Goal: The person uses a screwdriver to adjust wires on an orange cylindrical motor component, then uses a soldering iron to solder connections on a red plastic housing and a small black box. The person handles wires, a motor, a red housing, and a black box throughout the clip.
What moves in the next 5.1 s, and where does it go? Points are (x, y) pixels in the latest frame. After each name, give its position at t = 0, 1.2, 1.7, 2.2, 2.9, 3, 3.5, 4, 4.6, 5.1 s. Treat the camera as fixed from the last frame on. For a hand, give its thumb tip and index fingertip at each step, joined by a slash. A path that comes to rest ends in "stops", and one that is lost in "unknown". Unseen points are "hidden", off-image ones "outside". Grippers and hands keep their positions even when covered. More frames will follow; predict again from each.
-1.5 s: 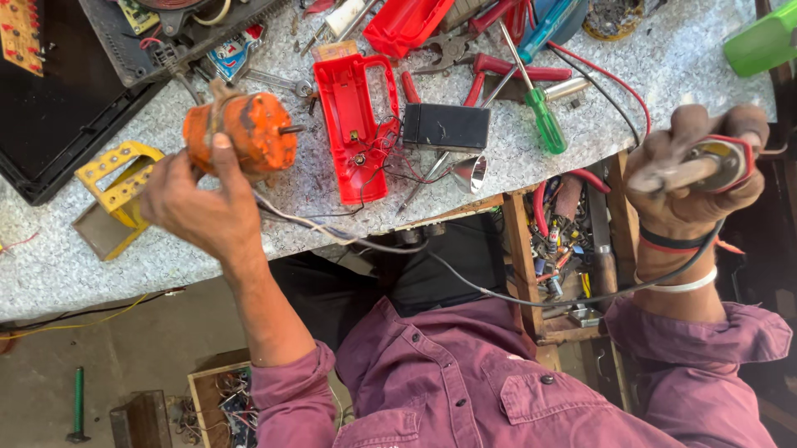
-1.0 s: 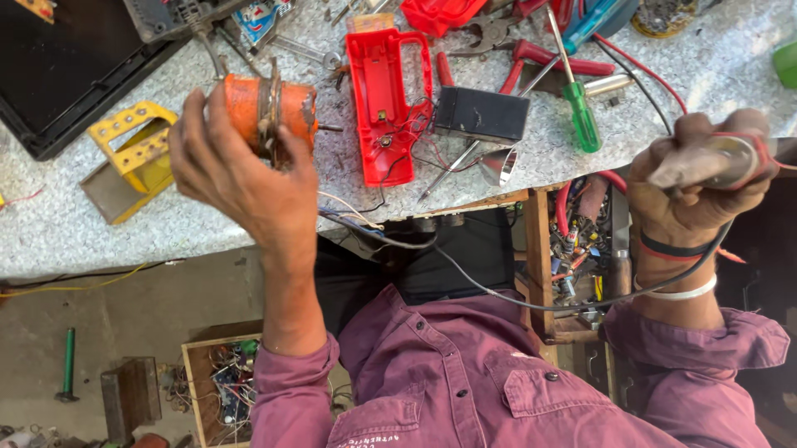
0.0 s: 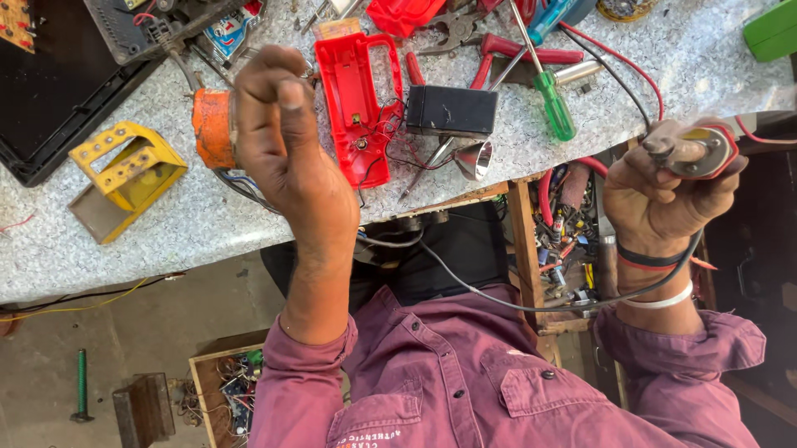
red-handled soldering iron: (704, 151) (729, 182) (743, 159) (734, 146) (770, 150) outside (703, 180) (575, 123) (568, 129) (576, 137)
red plastic housing with handle and wires: (357, 107) (357, 107) (357, 107) (357, 107) (357, 107) (357, 107) (357, 107) (357, 107) (374, 117) (381, 129)
right hand: (747, 178)/(705, 163) (721, 204)/(743, 192) (728, 171)/(741, 158) (732, 158)/(742, 146) (773, 167)/(783, 166) outside (747, 194)/(723, 205) (623, 137)/(598, 127) (611, 150)/(591, 147) (623, 153)/(606, 158)

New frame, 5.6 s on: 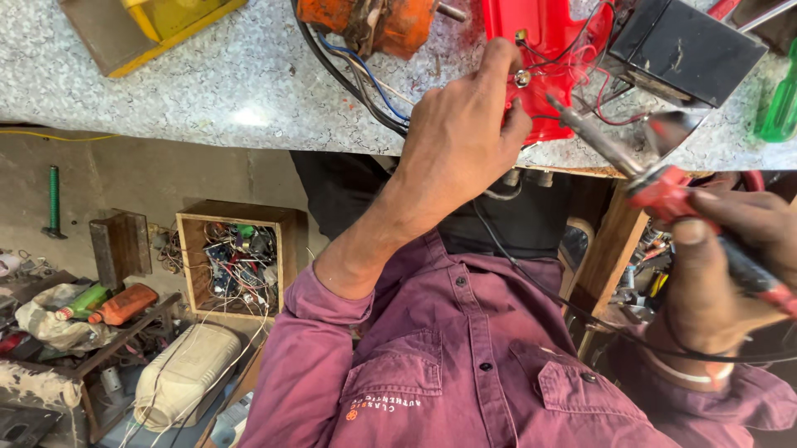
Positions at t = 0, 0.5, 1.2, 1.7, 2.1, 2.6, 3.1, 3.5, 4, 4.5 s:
red-handled soldering iron: (660, 192) (610, 182) (595, 175) (595, 167) (595, 164) (601, 163) (600, 164) (601, 165) (597, 163) (688, 201)
left hand: (520, 102)/(511, 61) (517, 117)/(513, 45) (520, 119)/(511, 40) (518, 116)/(507, 38) (516, 115)/(503, 35) (517, 93)/(511, 59) (515, 84)/(508, 50) (517, 83)/outside (512, 76)/(497, 4) (513, 64)/(494, 18)
right hand: (688, 232)/(699, 213) (627, 215)/(646, 196) (619, 210)/(635, 182) (625, 193)/(632, 176) (623, 188)/(631, 175) (625, 192)/(637, 178) (626, 196)/(635, 176) (623, 204)/(639, 179) (623, 208)/(635, 186) (720, 249)/(729, 221)

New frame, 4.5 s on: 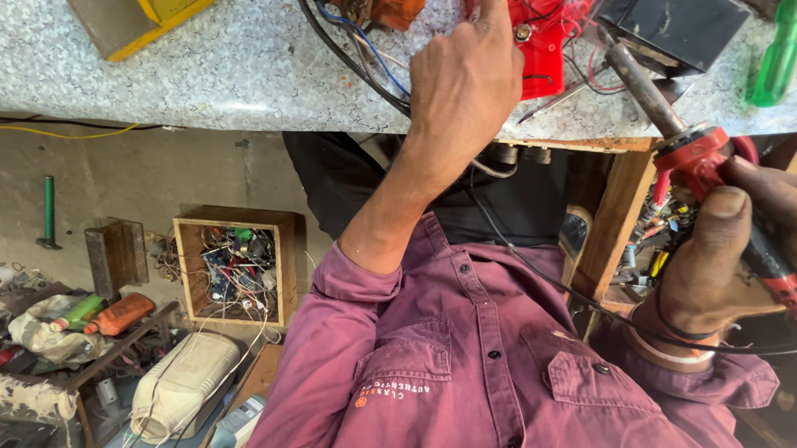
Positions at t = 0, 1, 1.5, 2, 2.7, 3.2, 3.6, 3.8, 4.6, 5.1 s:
red-handled soldering iron: (692, 154) (617, 148) (592, 137) (586, 139) (611, 135) (624, 100) (613, 92) (610, 90) (606, 80) (606, 101)
red plastic housing with handle and wires: (543, 35) (544, 37) (544, 36) (544, 36) (540, 33) (538, 26) (538, 21) (538, 18) (537, 19) (535, 8)
left hand: (512, 38)/outside (521, 85)/(509, 21) (516, 90)/outside (515, 90)/(505, 2) (509, 87)/(499, 17) (499, 89)/outside (500, 91)/outside (498, 89)/outside (496, 92)/outside (505, 65)/(493, 12)
right hand: (727, 196)/(734, 173) (627, 182)/(652, 162) (594, 180)/(606, 149) (591, 184)/(608, 149) (655, 196)/(611, 161) (670, 143)/(631, 136) (665, 146)/(626, 133) (668, 153)/(621, 129) (656, 132)/(614, 118) (664, 170)/(611, 152)

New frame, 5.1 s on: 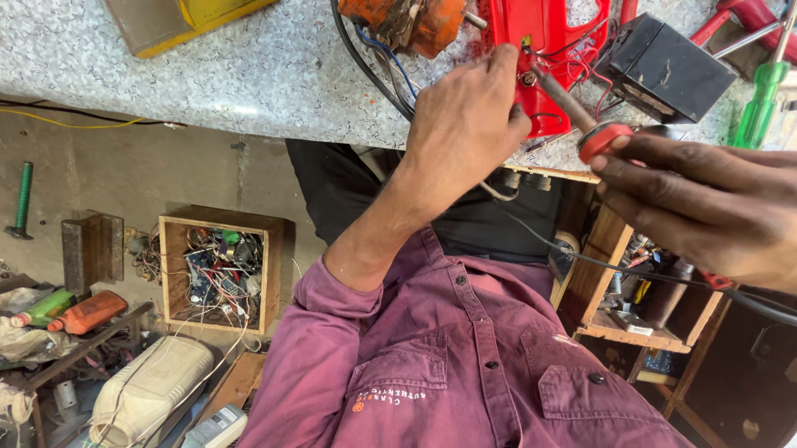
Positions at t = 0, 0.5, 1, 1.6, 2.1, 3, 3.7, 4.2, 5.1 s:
red-handled soldering iron: (605, 144) (624, 162) (621, 158) (604, 134) (601, 133) (594, 118) (592, 119) (593, 120) (758, 204)
red plastic housing with handle and wires: (545, 57) (550, 58) (549, 59) (557, 59) (560, 58) (559, 55) (561, 55) (563, 52) (542, 81)
left hand: (515, 104)/(509, 57) (525, 74)/(525, 33) (521, 76)/(513, 21) (520, 74)/(511, 13) (523, 72)/(514, 10) (525, 70)/(520, 14) (523, 67)/(515, 33) (525, 60)/(517, 19) (532, 182)/(516, 77)
right hand: (653, 209)/(608, 189) (668, 227)/(625, 200) (664, 221)/(623, 197) (637, 199)/(602, 171) (635, 185)/(599, 162) (622, 177)/(602, 136) (611, 161)/(598, 130) (619, 179)/(600, 152) (766, 242)/(745, 214)

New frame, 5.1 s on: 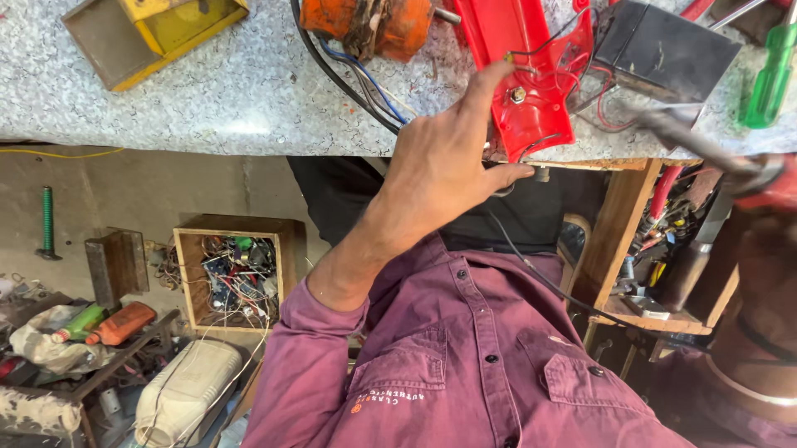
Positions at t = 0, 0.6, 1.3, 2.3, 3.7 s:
red-handled soldering iron: (766, 183) (621, 173) (613, 165) (613, 160) (609, 158)
left hand: (524, 175)/(498, 68) (533, 173)/(504, 61) (533, 173)/(505, 58) (514, 78)/(506, 64) (513, 85)/(508, 70)
right hand: (774, 224)/(752, 193) (658, 207)/(659, 185) (643, 198)/(648, 172) (641, 197)/(650, 175) (633, 192)/(641, 167)

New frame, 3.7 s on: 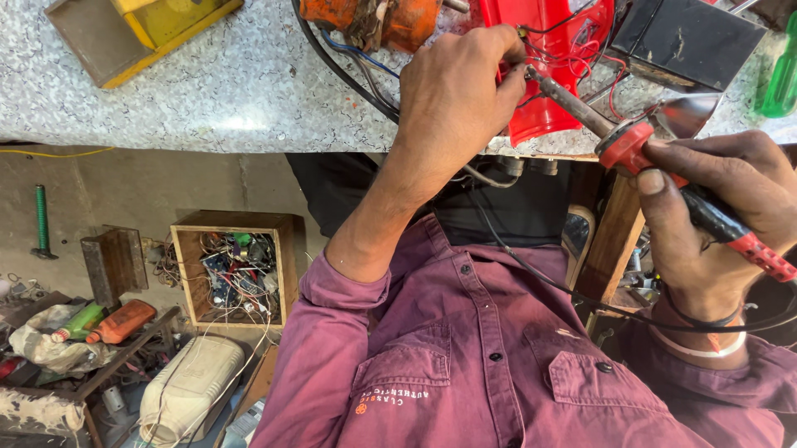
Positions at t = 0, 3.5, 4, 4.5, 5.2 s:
red plastic housing with handle and wires: (550, 57) outside outside outside (553, 79)
black box battery: (686, 42) (660, 53) (669, 29) (677, 50) (660, 101)
left hand: (523, 70)/(518, 55) (589, 104)/outside (608, 57)/outside (624, 55)/outside (531, 111)/(523, 98)
right hand: (651, 181)/(659, 155) outside unknown

